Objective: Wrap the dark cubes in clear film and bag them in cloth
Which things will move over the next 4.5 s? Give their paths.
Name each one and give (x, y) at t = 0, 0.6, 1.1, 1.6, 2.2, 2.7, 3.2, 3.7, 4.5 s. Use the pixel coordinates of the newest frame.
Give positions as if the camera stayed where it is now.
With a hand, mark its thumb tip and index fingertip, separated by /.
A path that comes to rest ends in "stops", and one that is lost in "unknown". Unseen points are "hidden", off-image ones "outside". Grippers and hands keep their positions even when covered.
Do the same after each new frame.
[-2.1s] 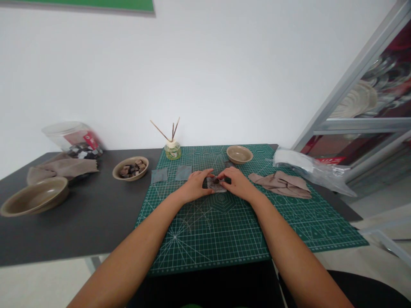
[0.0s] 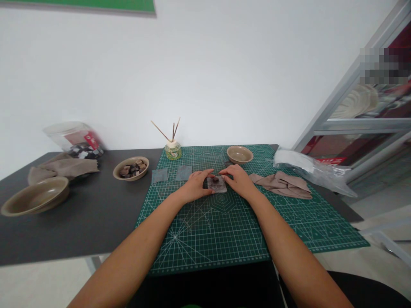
right hand: (222, 177)/(218, 176) (217, 184)/(216, 181) (219, 182)/(219, 180) (218, 183)/(217, 179) (222, 174)/(220, 175) (219, 182)/(219, 180) (219, 183)/(219, 181) (223, 175)/(222, 177) (220, 182)/(217, 181)

